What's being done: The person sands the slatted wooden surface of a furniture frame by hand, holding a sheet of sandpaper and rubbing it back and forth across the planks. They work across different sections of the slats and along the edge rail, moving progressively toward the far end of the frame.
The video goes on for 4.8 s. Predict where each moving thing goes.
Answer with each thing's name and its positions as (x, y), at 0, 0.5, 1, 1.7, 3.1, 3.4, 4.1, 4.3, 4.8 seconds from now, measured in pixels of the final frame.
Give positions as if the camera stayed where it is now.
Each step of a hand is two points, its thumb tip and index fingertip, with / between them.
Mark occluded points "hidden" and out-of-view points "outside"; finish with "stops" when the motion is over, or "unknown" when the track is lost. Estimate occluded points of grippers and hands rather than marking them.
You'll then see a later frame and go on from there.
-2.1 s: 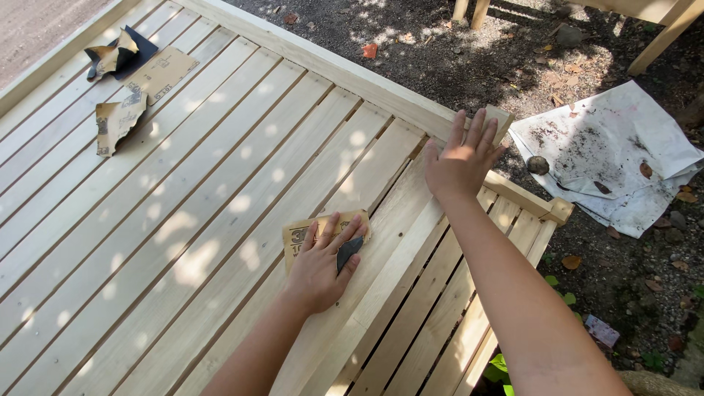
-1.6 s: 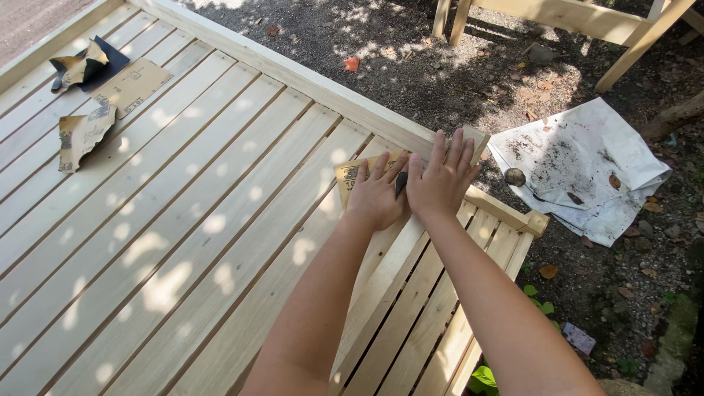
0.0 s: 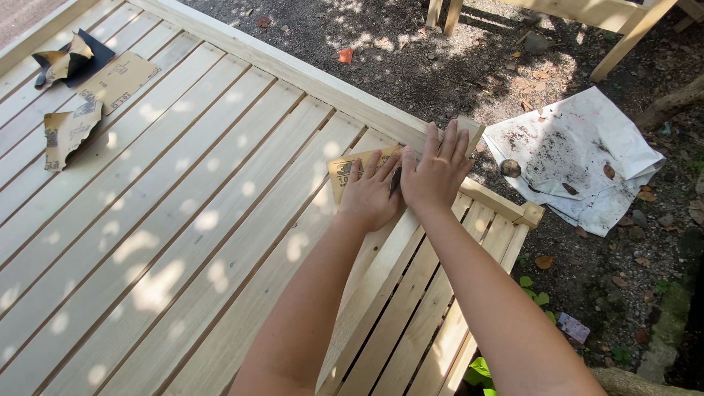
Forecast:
folded tan and dark gray sandpaper sheet: (363, 173) (349, 193) (323, 225) (323, 225) (343, 201) (322, 226) (276, 278) (307, 245) (274, 285)
left hand: (401, 188)/(402, 158) (388, 206)/(389, 176) (357, 242)/(363, 215) (359, 242)/(362, 212) (388, 216)/(380, 181) (368, 241)/(365, 204) (319, 295)/(324, 257) (350, 259)/(350, 221) (317, 300)/(323, 261)
right hand: (408, 151)/(434, 125) (406, 151)/(434, 125) (406, 147)/(433, 122) (406, 147)/(433, 122) (405, 149)/(430, 124) (405, 147)/(429, 124) (405, 159)/(435, 133) (395, 180)/(430, 155) (397, 174)/(434, 151)

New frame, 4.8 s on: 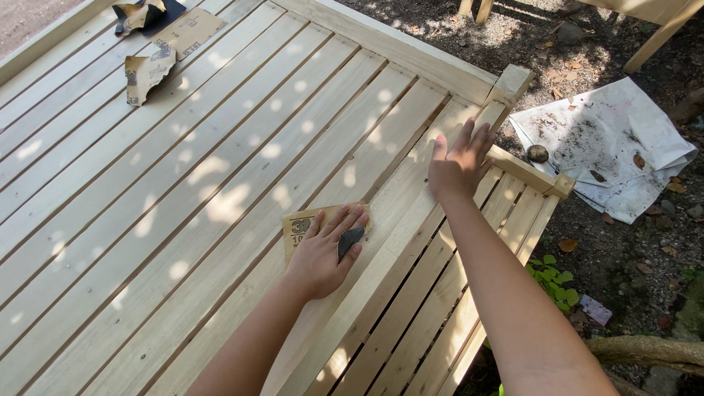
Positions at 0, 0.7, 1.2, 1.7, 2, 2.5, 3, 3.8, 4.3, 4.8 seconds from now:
folded tan and dark gray sandpaper sheet: (321, 229) (342, 205) (407, 134) (392, 180) (420, 147) (422, 145) (386, 177) (411, 150) (376, 191) (390, 157)
left hand: (361, 244)/(366, 211) (383, 219)/(386, 187) (451, 148)/(452, 115) (433, 184)/(435, 166) (465, 147)/(459, 132) (466, 144)/(463, 130) (424, 185)/(430, 165) (453, 149)/(446, 130) (412, 197)/(409, 176) (432, 162)/(425, 139)
right hand: (439, 135)/(475, 115) (423, 154)/(449, 130) (426, 162)/(453, 139) (500, 106)/(537, 84) (477, 114)/(501, 85) (471, 120)/(496, 89) stops

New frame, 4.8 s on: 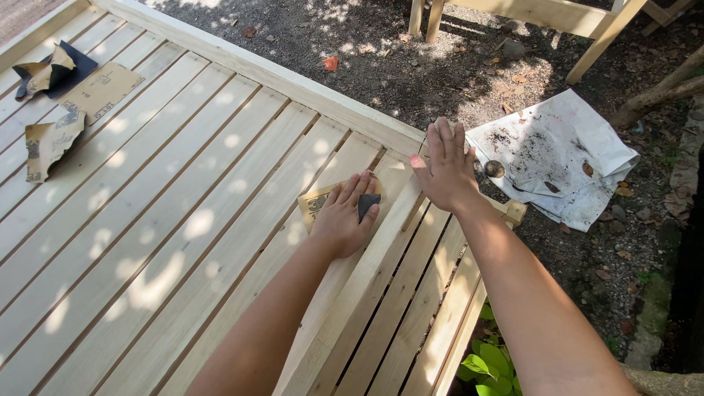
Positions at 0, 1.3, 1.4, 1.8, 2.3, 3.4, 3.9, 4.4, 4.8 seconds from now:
folded tan and dark gray sandpaper sheet: (336, 202) (364, 184) (358, 207) (374, 193) (349, 234) (381, 194) (376, 204) (381, 198) (378, 203)
left hand: (377, 206)/(370, 179) (403, 183)/(397, 163) (393, 204)/(393, 183) (414, 181)/(417, 163) (370, 224)/(384, 223) (417, 184)/(414, 169) (420, 193)/(413, 170) (426, 193)/(415, 166) (423, 202)/(413, 173)
right hand: (412, 159)/(434, 125) (421, 143)/(427, 118) (420, 142)/(426, 118) (419, 145)/(425, 121) (418, 140)/(424, 118) stops

